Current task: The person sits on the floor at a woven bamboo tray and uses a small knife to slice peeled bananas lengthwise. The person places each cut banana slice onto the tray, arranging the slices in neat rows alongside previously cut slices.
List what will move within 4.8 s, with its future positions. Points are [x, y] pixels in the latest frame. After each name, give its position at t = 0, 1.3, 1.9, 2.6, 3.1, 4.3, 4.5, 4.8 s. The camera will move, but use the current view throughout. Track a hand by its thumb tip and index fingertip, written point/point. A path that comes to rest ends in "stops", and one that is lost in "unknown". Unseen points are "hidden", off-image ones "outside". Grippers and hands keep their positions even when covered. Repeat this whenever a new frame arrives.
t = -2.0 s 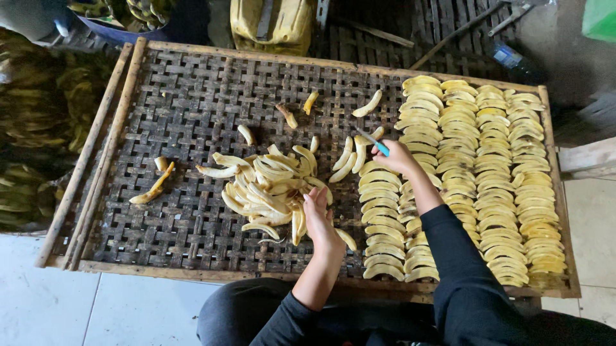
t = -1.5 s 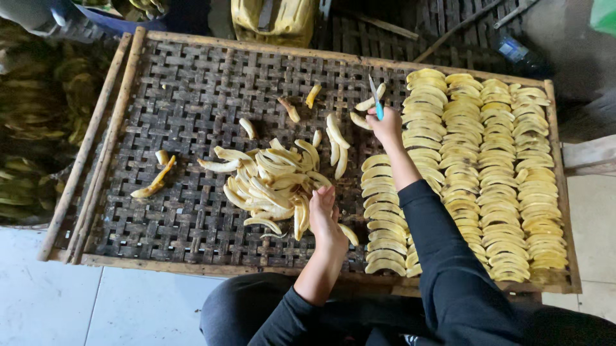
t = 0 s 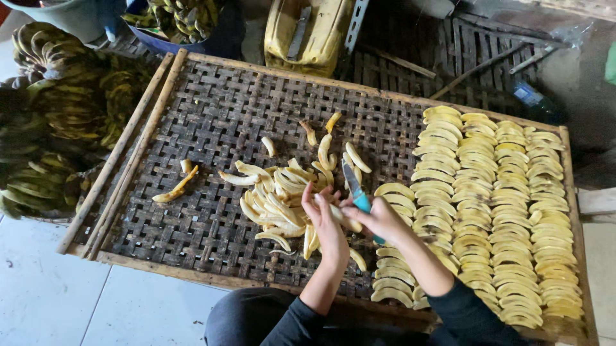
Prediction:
small knife with teal handle: [357, 190] [347, 244] [362, 217] [378, 190] [360, 242] [397, 167] [382, 182] [365, 198]
peeled banana: [339, 213] [335, 225] [350, 234] [358, 230] [346, 227] [342, 237] [341, 233] [354, 210]
left hand: [318, 200]/[315, 187] [311, 197]/[318, 198] [332, 204]/[340, 207] [340, 197]/[368, 189] [337, 195]/[360, 190] [339, 211]/[339, 204] [326, 206]/[327, 197] [333, 204]/[325, 198]
right hand: [343, 211]/[342, 210] [356, 252]/[352, 230] [359, 238]/[354, 216] [387, 200]/[393, 173] [376, 227]/[360, 231] [378, 169]/[381, 166] [364, 184]/[365, 192] [348, 209]/[350, 210]

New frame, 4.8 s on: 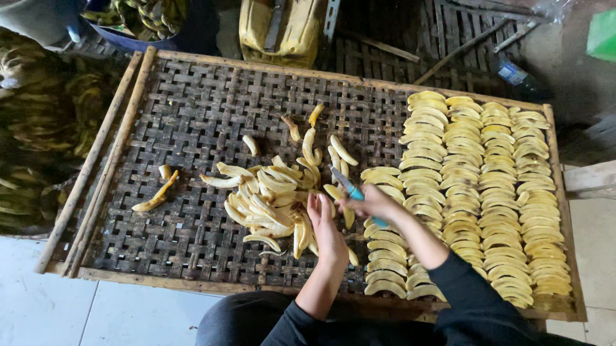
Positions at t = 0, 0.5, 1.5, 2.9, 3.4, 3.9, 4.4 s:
small knife with teal handle: [352, 190] [377, 148] [365, 206] hidden hidden [350, 227] [340, 229]
peeled banana: [342, 204] [378, 165] stops
peeled banana: [352, 257] [352, 257] [350, 229] [331, 222] [338, 222] [335, 233] [333, 225]
left hand: [320, 199]/[312, 193] [319, 203]/[313, 198] [352, 197]/[353, 188] [312, 191]/[324, 196] [324, 193]/[339, 186] [326, 191]/[354, 185] [328, 199]/[344, 192]
right hand: [336, 203]/[338, 203] [364, 157]/[365, 154] [358, 223]/[361, 231] [343, 224]/[336, 204] [347, 210]/[347, 192] [354, 228]/[340, 217] [347, 219]/[336, 218]

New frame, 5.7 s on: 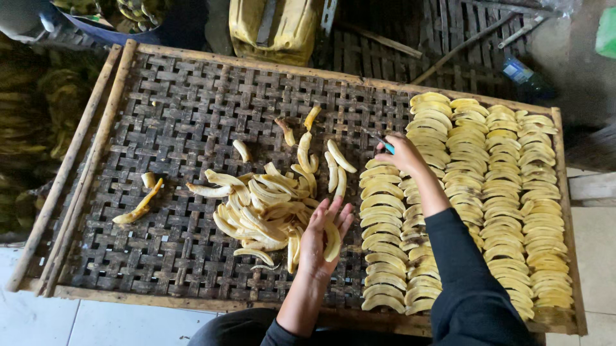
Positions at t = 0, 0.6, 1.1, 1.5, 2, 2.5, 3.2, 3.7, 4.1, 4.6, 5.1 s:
small knife with teal handle: [382, 142] [371, 158] [390, 141] [341, 154] [357, 203] [339, 246] hidden hidden hidden [372, 206] [348, 227]
peeled banana: [332, 240] [360, 167] [382, 153] stops
peeled banana: [341, 156] [341, 156] [341, 156] [336, 153] [331, 199] [313, 218] [318, 228] [326, 230] [333, 231] [337, 223] [335, 235]
left hand: [317, 210]/[326, 199] [306, 207]/[300, 193] [310, 212]/[300, 197] [308, 207]/[302, 200] [306, 195]/[305, 181] [291, 192]/[301, 194] [292, 197]/[302, 199] [305, 199]/[314, 204] [316, 201]/[329, 199] [309, 195]/[346, 182] [323, 204]/[346, 197]
right hand: [366, 151]/[374, 147] [360, 169]/[357, 169] [372, 148]/[369, 141] [321, 156]/[337, 146] [339, 200]/[334, 205] [349, 257]/[346, 232] [342, 252]/[335, 227] [339, 234]/[330, 213] [341, 221]/[337, 202] [353, 217]/[350, 184] [353, 219]/[340, 217]

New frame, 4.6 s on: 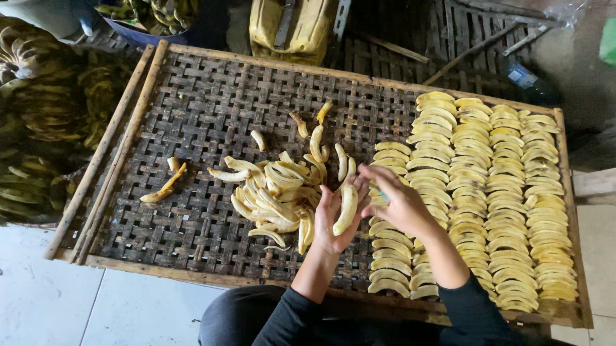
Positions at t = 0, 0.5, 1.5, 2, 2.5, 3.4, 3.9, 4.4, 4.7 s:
small knife with teal handle: [379, 193] [357, 214] [344, 189] [399, 114] [383, 133] [349, 190] [338, 231] [337, 232] hidden
peeled banana: [346, 209] [344, 225] [328, 220] [389, 125] stops
peeled banana: [351, 168] [351, 168] [351, 168] [351, 168] [351, 168] [332, 201] [318, 203] [318, 203] [325, 207]
left hand: [320, 185]/[355, 174] [333, 197]/[355, 191] [304, 203]/[308, 191] [306, 197]/[314, 188] [310, 201]/[310, 196] [309, 181]/[325, 168] [294, 183]/[304, 177] [296, 182]/[306, 177] [303, 185]/[312, 180]
right hand: [361, 205]/[359, 172] [361, 207]/[349, 204] [333, 197]/[336, 201] [379, 117]/[379, 112] [369, 131]/[378, 124] [333, 201]/[337, 197] [349, 243]/[343, 219] [349, 243]/[341, 221] [348, 235]/[339, 212]

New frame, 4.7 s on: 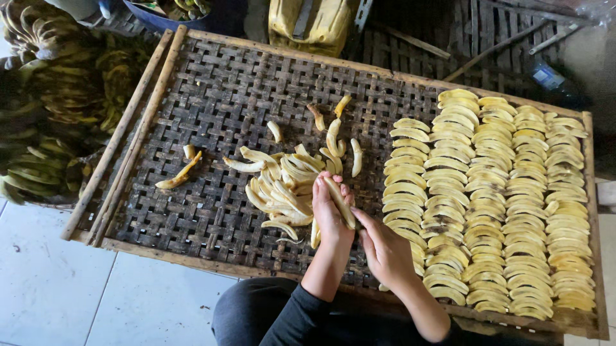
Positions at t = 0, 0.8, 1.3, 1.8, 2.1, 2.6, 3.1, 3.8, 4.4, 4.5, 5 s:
small knife with teal handle: hidden hidden [397, 187] [402, 166] [427, 99] [357, 183] [365, 172] [424, 99] [358, 163] [355, 179] [364, 237]
peeled banana: [341, 203] [355, 210] [362, 208] [344, 218] [347, 223] [340, 224] [355, 190] [415, 108] stops
peeled banana: [357, 157] [357, 157] [357, 157] [357, 157] [357, 157] [357, 157] [357, 157] [357, 157] [350, 176] [344, 192] [336, 206]
banana slice: hidden hidden hidden [374, 172] [412, 110] [411, 116] stops
left hand: [318, 179]/[327, 174] [340, 190]/[351, 183] [348, 178]/[371, 170] [338, 197]/[342, 191] [340, 200]/[346, 193] [313, 197]/[305, 189] [328, 194]/[315, 190] [330, 198]/[312, 192] [329, 188]/[318, 179] [321, 186]/[319, 175] [302, 188]/[321, 178]
right hand: [362, 231]/[355, 209] [364, 208]/[357, 187] [383, 195]/[381, 167] [381, 167]/[376, 162] [403, 98]/[403, 95] [344, 193]/[348, 200] [351, 189]/[352, 185] [404, 97]/[408, 86] [343, 174]/[352, 175] [342, 194]/[344, 195] [374, 246]/[369, 220]

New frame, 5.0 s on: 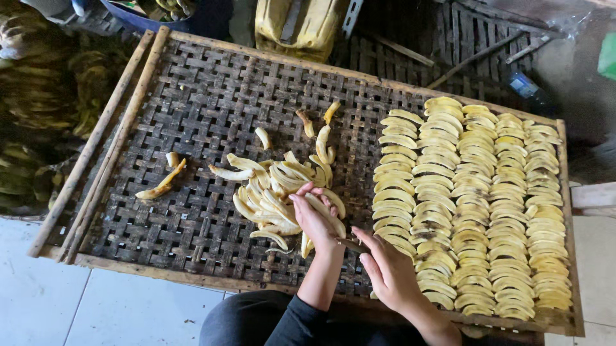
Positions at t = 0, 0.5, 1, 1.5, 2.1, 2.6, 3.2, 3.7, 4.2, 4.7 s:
small knife with teal handle: [354, 245] hidden hidden hidden [381, 159] [425, 194] [403, 134] [409, 100] [343, 203] [414, 95]
peeled banana: [326, 214] [332, 215] [343, 219] [353, 221] [350, 220] [349, 223] [339, 229] [337, 233] [336, 219] [400, 102]
banana slice: hidden hidden hidden hidden [374, 180] [370, 188] [392, 124] [404, 109] [406, 117] hidden
left hand: [290, 195]/[310, 185] [305, 193]/[319, 188] [319, 193]/[332, 193] [334, 193]/[347, 191] [338, 183]/[363, 172] [356, 199]/[358, 187] [336, 201]/[335, 195] [328, 208]/[332, 206] [305, 205]/[313, 190] [322, 201]/[326, 192]
right hand: [365, 255]/[359, 228] [360, 247]/[354, 225] [357, 230]/[352, 208] [361, 209]/[361, 192] [400, 182]/[390, 154] [432, 196]/[426, 169] [380, 134]/[382, 130] [389, 94]/[395, 93] [332, 214]/[334, 212] [392, 93]/[392, 91]

